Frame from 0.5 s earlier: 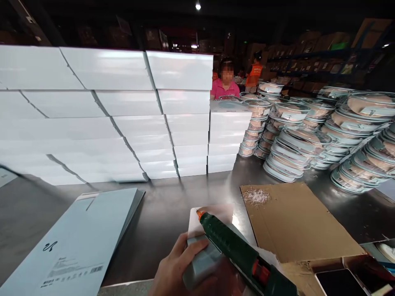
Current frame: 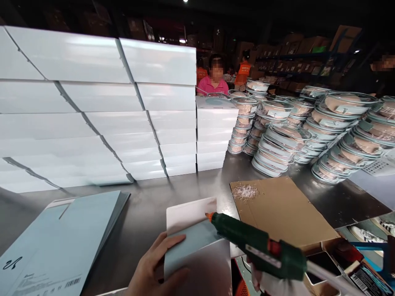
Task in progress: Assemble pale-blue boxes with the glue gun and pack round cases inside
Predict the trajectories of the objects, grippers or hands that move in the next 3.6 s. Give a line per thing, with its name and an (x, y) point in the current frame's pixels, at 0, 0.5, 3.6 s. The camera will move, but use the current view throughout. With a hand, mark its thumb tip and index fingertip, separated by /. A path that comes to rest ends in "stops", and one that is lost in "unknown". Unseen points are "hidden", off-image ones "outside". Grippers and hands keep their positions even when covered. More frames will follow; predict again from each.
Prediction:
pale-blue cardboard box: (196, 247) (203, 256) (196, 232)
left hand: (181, 262)/(180, 238) (185, 276)/(183, 247) unknown

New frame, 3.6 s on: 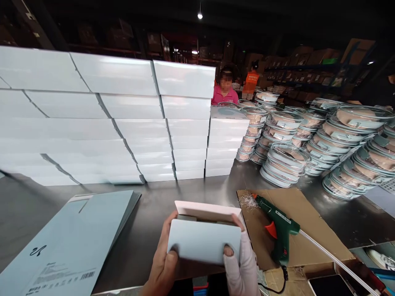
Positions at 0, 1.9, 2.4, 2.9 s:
green hot glue gun: (279, 224) (303, 241) hidden hidden
pale-blue cardboard box: (205, 238) (207, 226) (223, 224) (215, 224)
right hand: (226, 249)/(234, 218) (303, 248)/(275, 225) unknown

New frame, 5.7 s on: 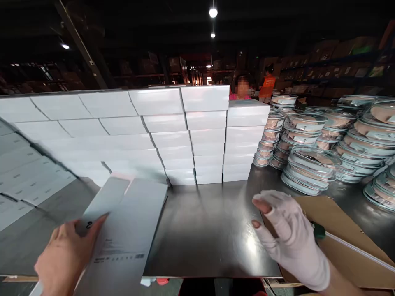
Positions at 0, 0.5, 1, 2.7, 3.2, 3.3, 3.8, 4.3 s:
green hot glue gun: (316, 231) (316, 231) (316, 231) hidden (282, 262) (282, 259) (306, 236) (303, 234)
pale-blue cardboard box: (117, 238) (200, 263) (227, 223) (229, 257) (232, 255) (230, 254) (227, 263) (234, 264)
left hand: (108, 215)/(87, 230) (188, 261)/(192, 242) (204, 242)/(201, 215) (222, 273)/(218, 248) (218, 273)/(214, 248) (218, 272)/(213, 248) (206, 277)/(208, 255) (211, 267)/(204, 252)
right hand: (257, 220)/(250, 207) (237, 291)/(242, 295) (257, 243)/(264, 198) unknown

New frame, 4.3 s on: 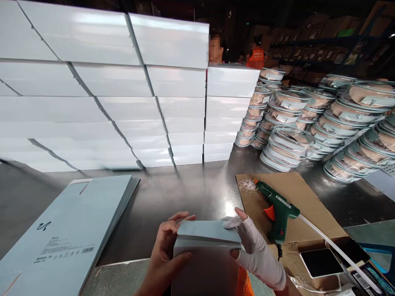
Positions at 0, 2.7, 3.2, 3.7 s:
pale-blue cardboard box: (207, 251) (201, 228) stops
round clear case with blue trim: (292, 138) (201, 203) (200, 219) (204, 217)
left hand: (187, 247)/(181, 233) (189, 242)/(191, 225) unknown
right hand: (228, 256)/(233, 211) (255, 264)/(275, 196) outside/(204, 229) (279, 248)/(266, 227)

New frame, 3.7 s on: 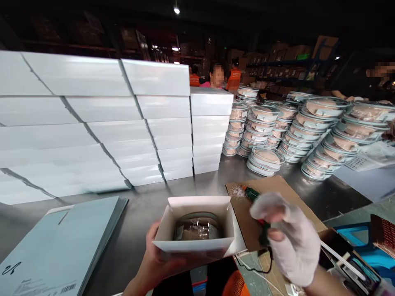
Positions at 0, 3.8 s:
green hot glue gun: (253, 196) (271, 201)
pale-blue cardboard box: (196, 238) (201, 221)
left hand: (182, 255)/(172, 224) (188, 238)/(189, 216)
right hand: (252, 238)/(243, 223) (269, 197)/(263, 203)

